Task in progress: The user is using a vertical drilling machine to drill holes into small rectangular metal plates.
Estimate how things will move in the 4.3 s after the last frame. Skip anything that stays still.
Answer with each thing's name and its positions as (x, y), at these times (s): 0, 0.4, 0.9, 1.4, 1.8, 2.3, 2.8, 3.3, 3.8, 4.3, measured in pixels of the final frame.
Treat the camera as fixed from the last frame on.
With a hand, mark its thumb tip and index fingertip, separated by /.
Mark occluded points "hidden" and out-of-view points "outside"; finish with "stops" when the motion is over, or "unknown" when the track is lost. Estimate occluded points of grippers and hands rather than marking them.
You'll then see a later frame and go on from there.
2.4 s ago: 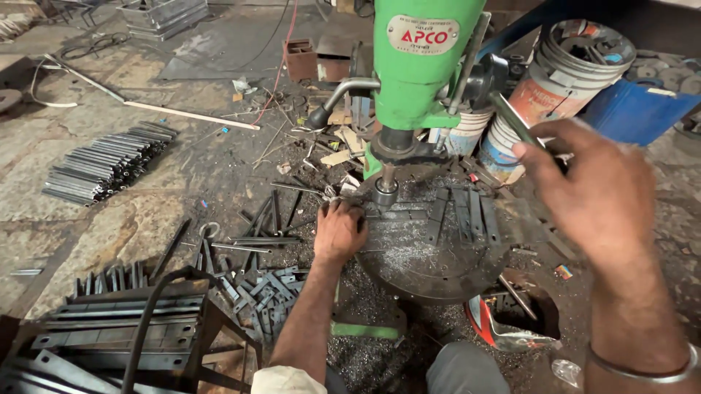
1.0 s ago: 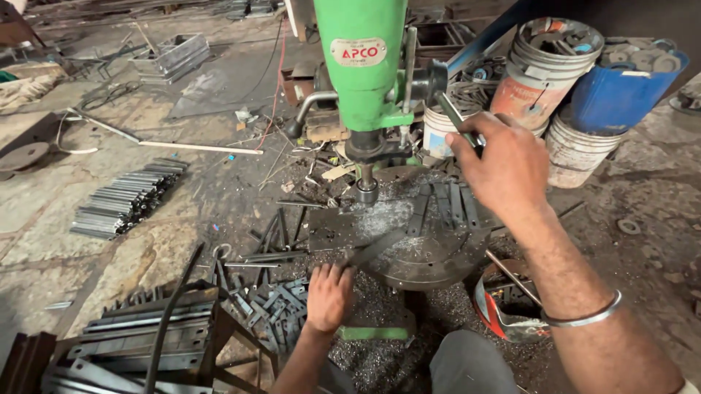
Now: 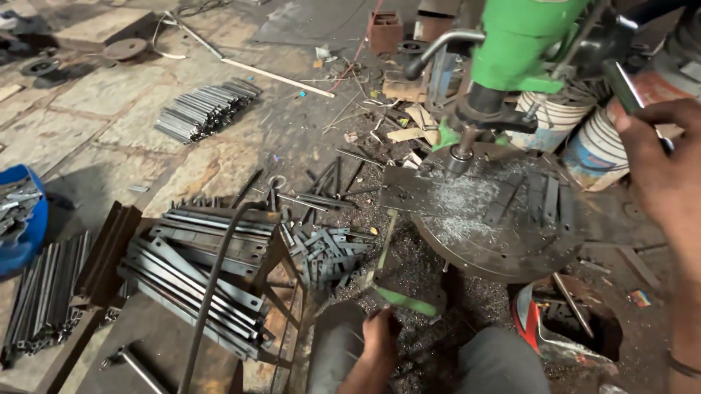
drill press feed lever: (635, 104) (646, 107) (633, 108) (619, 110) (605, 111) (598, 113) (602, 122) (601, 125) stops
small rectangular metal plate: (502, 200) (502, 200) (502, 200) (502, 200) (502, 200) (488, 203) (401, 200) (378, 190) (386, 191) (400, 189)
left hand: (386, 303)/(389, 305) (393, 269)/(396, 270) (377, 320)/(386, 318) (263, 321)/(276, 312) (477, 240)/(465, 232) (477, 229)/(460, 223) (381, 206)/(383, 202) (366, 196)/(355, 180) (377, 197)/(364, 187) (404, 202)/(380, 191)

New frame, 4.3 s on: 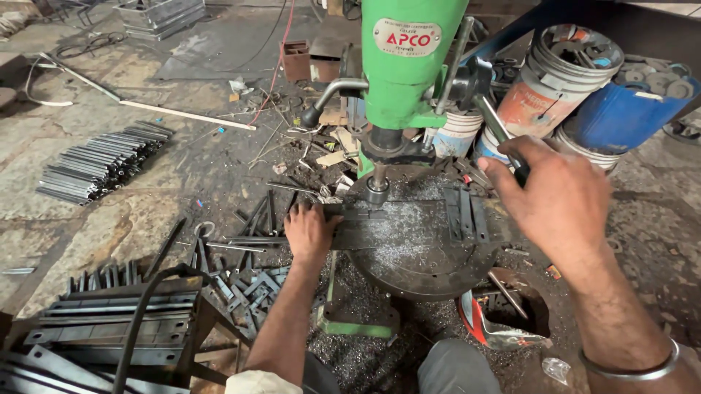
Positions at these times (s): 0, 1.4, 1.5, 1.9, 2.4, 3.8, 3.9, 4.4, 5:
drill press feed lever: (501, 132) (502, 138) (502, 139) (500, 140) (487, 146) (485, 149) (485, 149) stops
small rectangular metal plate: (334, 210) (349, 214) (350, 215) (350, 216) (345, 214) (335, 218) (335, 218) (354, 217) (354, 215)
left hand: (342, 221)/(317, 213) (354, 226)/(336, 213) (355, 225)/(336, 213) (354, 226)/(333, 217) (351, 225)/(332, 214) (300, 219)/(301, 206) (299, 220)/(299, 207) (346, 224)/(337, 213) (326, 211)/(300, 178)
right hand: (483, 167)/(507, 150) (481, 176)/(506, 151) (481, 178)/(506, 152) (478, 179)/(502, 155) (468, 196)/(483, 182) (474, 197)/(480, 185) (474, 198)/(480, 187) (474, 196)/(481, 185) (479, 195)/(485, 183)

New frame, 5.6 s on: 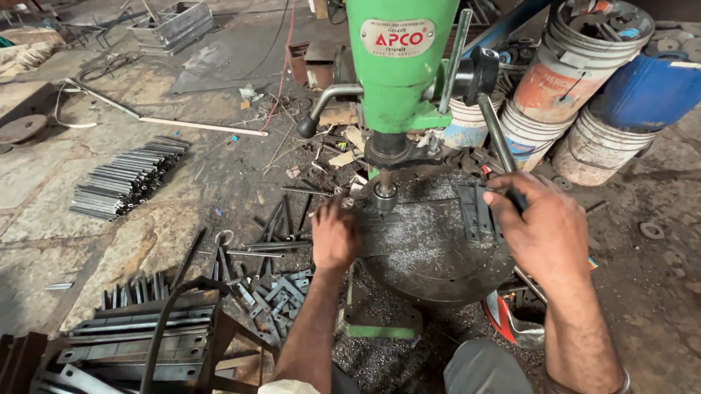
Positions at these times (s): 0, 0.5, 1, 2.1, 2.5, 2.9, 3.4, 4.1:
left hand: (346, 223)/(356, 205) (347, 225)/(347, 187) (344, 220)/(336, 187) (345, 221)/(335, 186) (356, 231)/(364, 222) (350, 223)/(345, 186) (349, 223)/(349, 190) (358, 229)/(357, 208)

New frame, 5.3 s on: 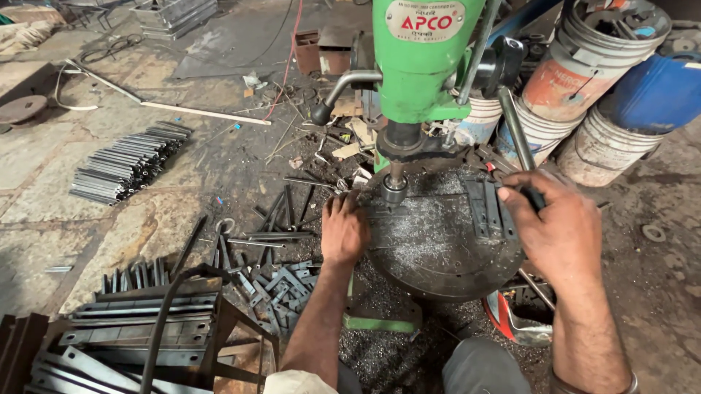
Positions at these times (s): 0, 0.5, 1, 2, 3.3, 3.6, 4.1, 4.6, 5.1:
left hand: (358, 215)/(361, 208) (355, 220)/(362, 184) (359, 214)/(366, 184) (356, 215)/(356, 181) (354, 219)/(360, 182) (357, 222)/(364, 198) (356, 217)/(366, 200) (361, 215)/(359, 195) (362, 215)/(361, 193)

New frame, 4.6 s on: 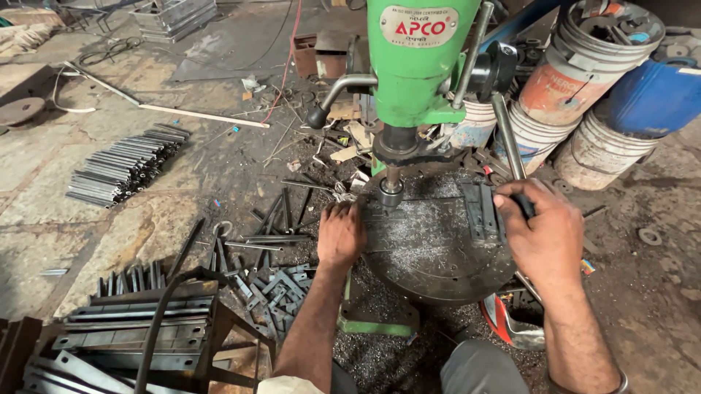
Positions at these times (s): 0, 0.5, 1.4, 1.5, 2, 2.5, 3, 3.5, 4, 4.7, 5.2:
left hand: (357, 217)/(356, 197) (359, 217)/(358, 195) (363, 218)/(359, 209) (363, 217)/(359, 209) (364, 218)/(359, 211) (366, 213)/(360, 209) (365, 212)/(359, 210) (362, 210)/(357, 210) stops
right hand: (499, 199)/(504, 189) (498, 199)/(503, 189) (501, 193)/(517, 172) (502, 192)/(519, 171) (504, 192)/(529, 167) (504, 190)/(526, 169) (501, 190)/(521, 168) (502, 192)/(522, 171) (502, 195)/(525, 173) (502, 195)/(521, 176) (500, 195)/(507, 189)

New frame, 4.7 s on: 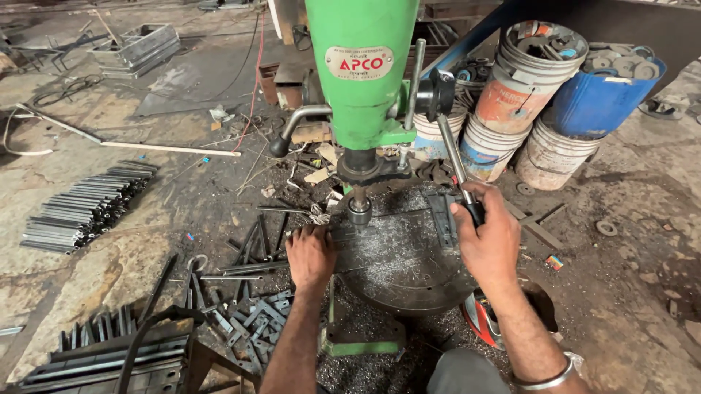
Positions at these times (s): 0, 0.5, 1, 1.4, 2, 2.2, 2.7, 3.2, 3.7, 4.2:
right hand: (455, 205)/(469, 186) (454, 205)/(458, 198) stops

